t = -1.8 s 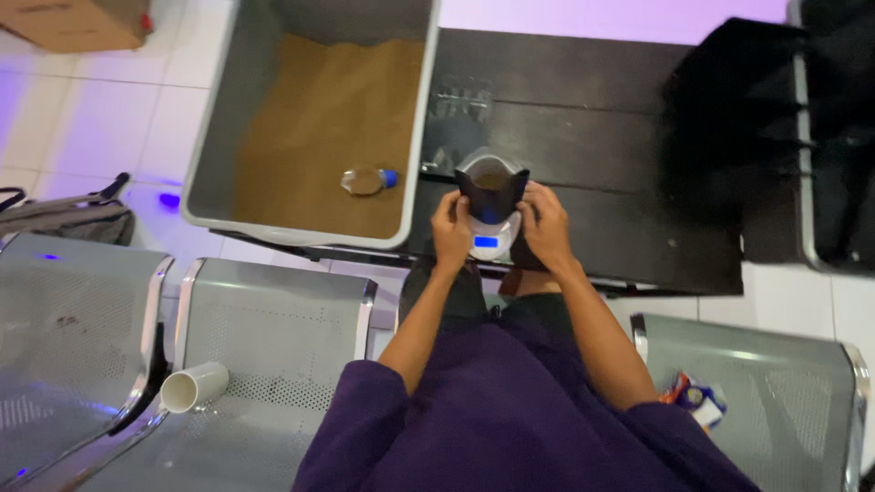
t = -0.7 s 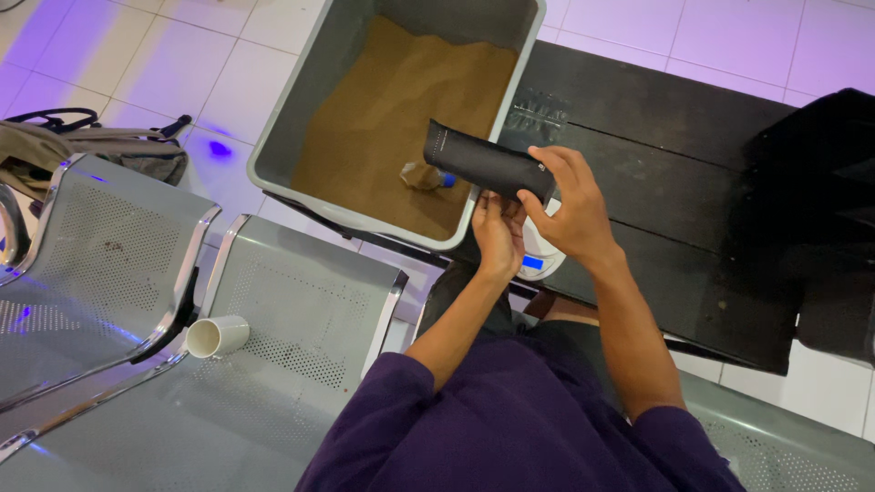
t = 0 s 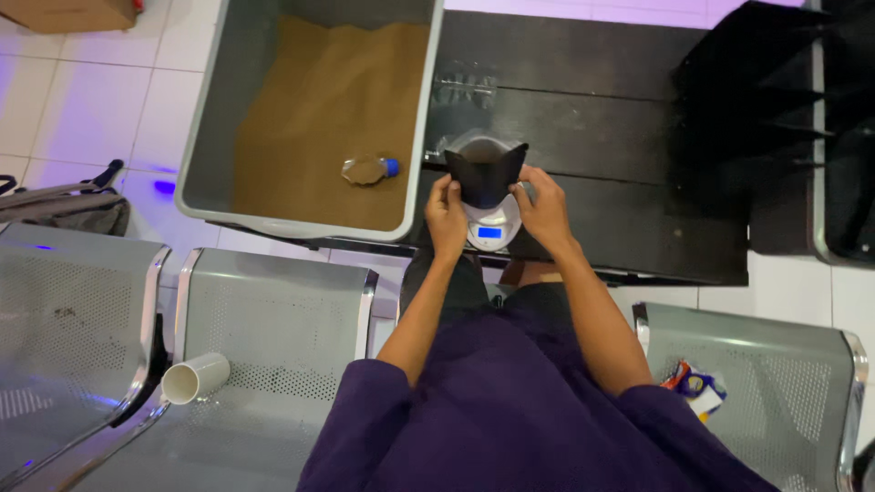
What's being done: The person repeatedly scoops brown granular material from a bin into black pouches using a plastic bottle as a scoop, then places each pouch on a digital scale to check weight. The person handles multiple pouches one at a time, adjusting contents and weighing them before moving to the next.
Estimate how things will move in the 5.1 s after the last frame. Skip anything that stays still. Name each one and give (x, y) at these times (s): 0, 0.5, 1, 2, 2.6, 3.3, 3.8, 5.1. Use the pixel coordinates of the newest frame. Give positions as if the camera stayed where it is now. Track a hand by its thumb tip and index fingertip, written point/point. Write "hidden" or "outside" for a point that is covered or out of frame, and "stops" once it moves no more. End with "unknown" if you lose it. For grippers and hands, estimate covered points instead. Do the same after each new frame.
black stand-up pouch: (484, 171) (495, 180) (495, 180) (453, 149) (425, 142) (494, 175) (497, 186) (497, 189)
left hand: (454, 183)/(456, 174) (437, 193)/(442, 178) (442, 199)/(446, 182) (446, 178)/(448, 177) (435, 174)/(437, 168) (459, 186)/(461, 177) (437, 196)/(446, 186) (463, 193)/(462, 178)
right hand: (510, 184)/(511, 179) (540, 201)/(538, 186) (535, 206)/(533, 196) (480, 191)/(496, 143) (457, 171)/(457, 131) (518, 187)/(520, 181) (546, 208)/(546, 194) (523, 195)/(525, 186)

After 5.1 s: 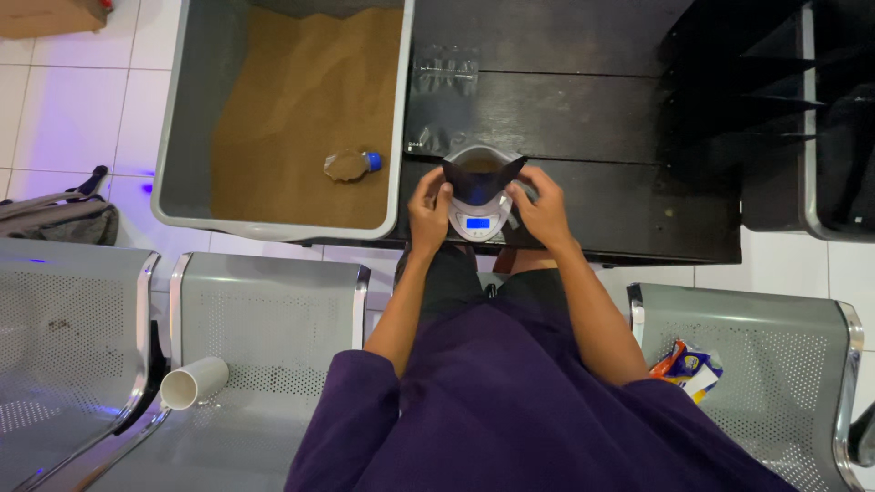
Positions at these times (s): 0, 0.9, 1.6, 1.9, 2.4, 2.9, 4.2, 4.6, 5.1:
black stand-up pouch: (480, 178) (399, 138) (421, 138) (475, 161) (481, 173) (481, 173) (592, 192) (599, 187) (604, 186)
left hand: (446, 184)/(444, 168) (416, 162)/(417, 162) (416, 163)/(415, 158) (439, 176)/(440, 168) (422, 181)/(427, 169) (437, 184)/(433, 166) (592, 183)/(590, 174) (598, 177)/(596, 170) (608, 178)/(604, 177)
right hand: (506, 182)/(507, 173) (444, 160)/(448, 118) (476, 159)/(481, 150) (500, 180)/(503, 174) (533, 187)/(533, 174) (516, 189)/(519, 170) (595, 183)/(607, 180) (603, 174)/(610, 171) (596, 177)/(604, 173)

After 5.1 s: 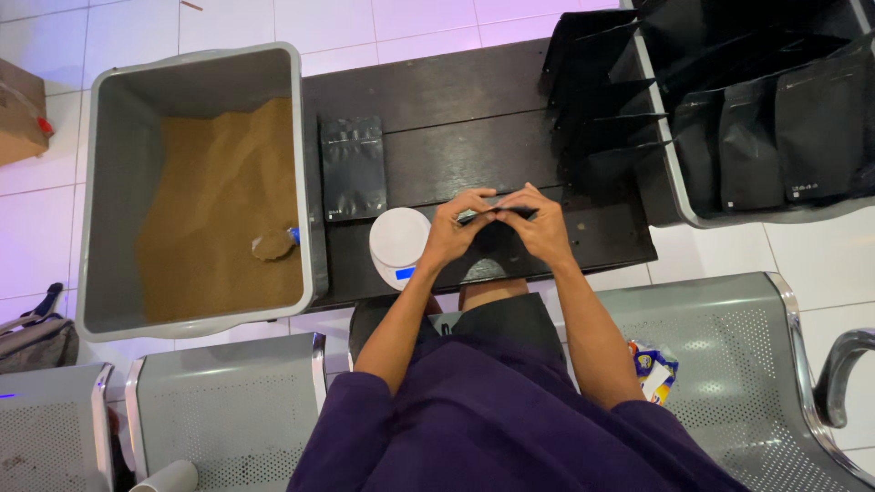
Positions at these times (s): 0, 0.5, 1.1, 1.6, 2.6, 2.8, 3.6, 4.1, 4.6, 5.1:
black stand-up pouch: (495, 223) (499, 225) (513, 242) (626, 213) (580, 198) stops
black stand-up pouch: (353, 168) (353, 168) (353, 168) (353, 168) (346, 169) (344, 161) (426, 190) (437, 186) (414, 208) (407, 204)
left hand: (499, 215)/(494, 214) (486, 212)/(491, 206) (503, 248)/(499, 213) (605, 217)/(604, 192) (353, 245)/(349, 233) (347, 260)/(347, 248) (384, 216)/(388, 206) (420, 217)/(381, 188) (447, 243)/(429, 199) (444, 232)/(436, 202)
right hand: (493, 214)/(498, 209) (521, 205)/(521, 210) (523, 240)/(532, 211) (615, 208)/(663, 197) (354, 223)/(341, 188) (346, 216)/(332, 186) (403, 224)/(398, 216) (474, 195)/(474, 186) (434, 266)/(438, 203) (448, 229)/(449, 208)

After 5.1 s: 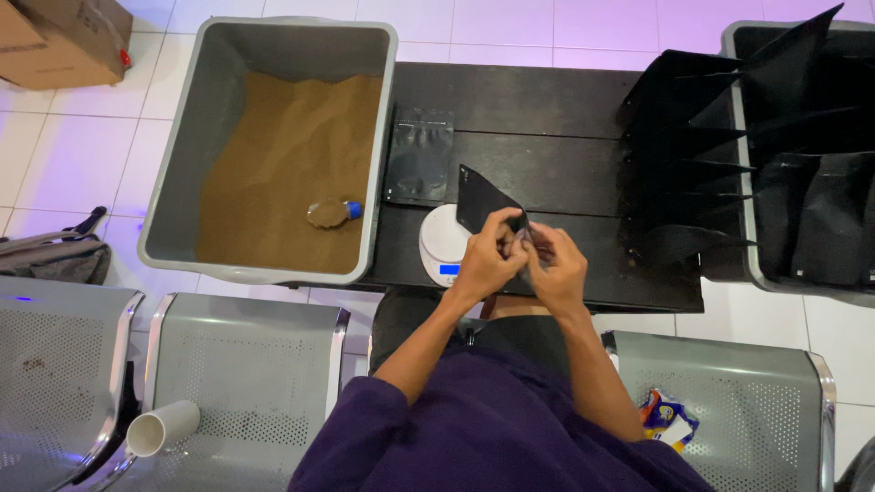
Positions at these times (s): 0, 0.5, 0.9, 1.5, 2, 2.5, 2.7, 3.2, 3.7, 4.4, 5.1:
black stand-up pouch: (487, 208) (538, 197) (517, 193) (541, 219) (540, 220) (525, 215) (492, 199) (239, 181) (175, 199) (164, 192) (234, 185)
clear bottle scoop with blue cap: (332, 212) (332, 212) (332, 212) (332, 212) (332, 212) (332, 212) (332, 212) (332, 212) (315, 220) (296, 211) (296, 112)
left hand: (518, 242)/(519, 211) (519, 241)/(535, 203) (552, 247)/(566, 213) (489, 189)/(486, 180) (486, 193)/(484, 190) (470, 218)/(450, 172) (486, 237)/(493, 182) (298, 219)/(226, 171) (190, 218)/(148, 185) (206, 198)/(132, 180) (267, 205)/(204, 170)
right hand: (523, 240)/(530, 221) (567, 227)/(556, 233) (549, 242)/(547, 236) (557, 251)/(555, 252) (555, 253)/(556, 258) (540, 254)/(549, 194) (507, 237)/(507, 179) (337, 161)/(328, 149) (339, 224)/(339, 205) (299, 199)/(289, 195) (322, 112)/(302, 92)

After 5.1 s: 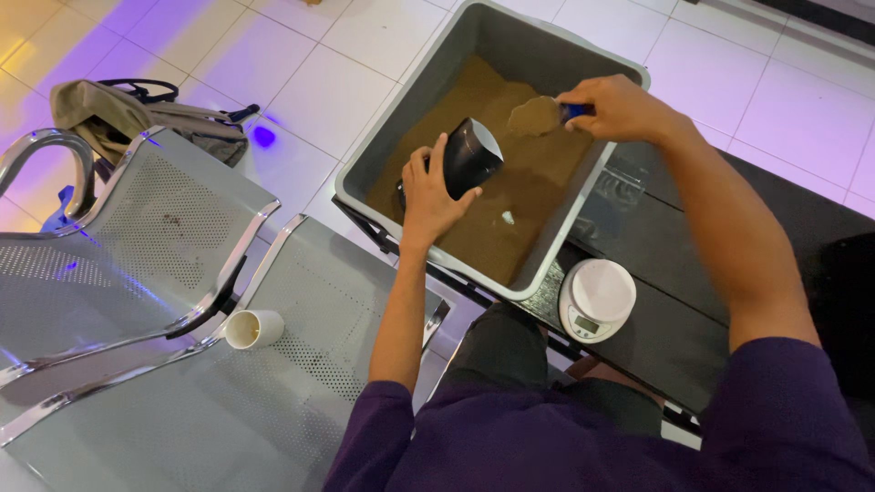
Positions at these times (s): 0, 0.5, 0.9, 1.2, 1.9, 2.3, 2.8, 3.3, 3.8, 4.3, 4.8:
black stand-up pouch: (463, 161) (468, 160) (443, 145) (435, 143) (445, 145) (463, 153) (464, 154) (462, 152) (462, 151) (465, 157) (466, 159)
clear bottle scoop with blue cap: (544, 116) (502, 120) (540, 97) (473, 167) (514, 149) (531, 100) (499, 95) (503, 213) (517, 204) (542, 96) (503, 101)
left hand: (479, 190)/(444, 136) (480, 190)/(448, 136) (464, 170)/(411, 130) (462, 169)/(404, 129) (470, 173)/(416, 129) (477, 182)/(438, 134) (477, 181)/(442, 134) (480, 179)/(437, 132) (481, 181)/(438, 131) (479, 183)/(444, 135) (479, 185)/(447, 137)
right hand: (569, 127)/(555, 100) (547, 115)/(506, 109) (565, 90)/(555, 89) (487, 167)/(470, 156) (532, 157)/(518, 137) (560, 107)/(542, 84) (550, 86)/(510, 85) (516, 210)/(502, 208) (542, 209)/(522, 205) (581, 95)/(553, 79) (541, 101)/(508, 86)

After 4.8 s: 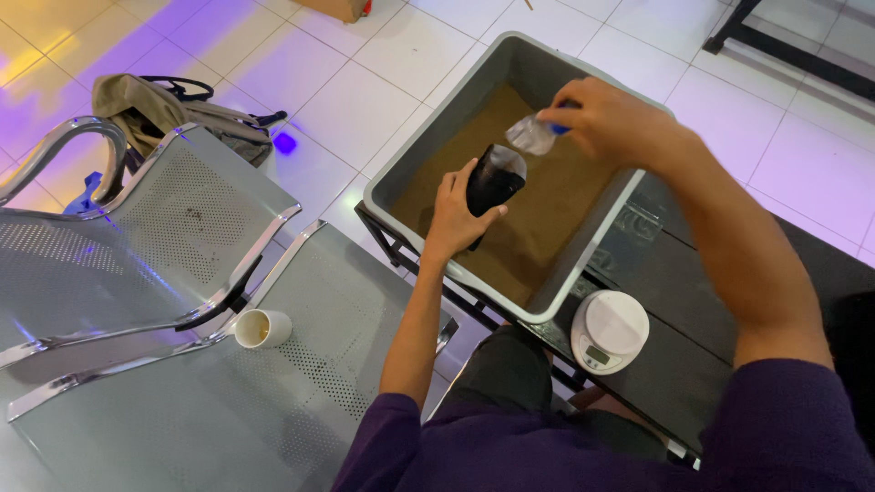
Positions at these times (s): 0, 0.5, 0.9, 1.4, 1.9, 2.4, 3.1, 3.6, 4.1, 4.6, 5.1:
black stand-up pouch: (494, 183) (490, 179) (489, 179) (490, 181) (487, 183) (486, 177) (482, 175) (487, 179) (483, 176) (485, 172) (695, 242)
clear bottle scoop with blue cap: (536, 131) (529, 192) (508, 234) (565, 133) (510, 150) (561, 125) (521, 223) (555, 127) (552, 132) (569, 217) (569, 217)
left hand: (504, 209)/(477, 161) (504, 204)/(470, 155) (504, 204)/(469, 156) (506, 207)/(471, 158) (499, 203)/(472, 157) (496, 200)/(469, 154) (498, 197)/(464, 152) (497, 199)/(472, 154) (493, 196)/(468, 152) (507, 192)/(464, 150) (660, 232)/(674, 217)
right hand: (572, 134)/(542, 118) (553, 193)/(545, 187) (515, 248)/(509, 233) (593, 145)/(579, 119) (558, 147)/(522, 135) (599, 120)/(568, 113) (534, 231)/(521, 223) (595, 125)/(565, 112) (584, 131)/(557, 112) (497, 203)/(507, 194) (707, 263)/(712, 265)

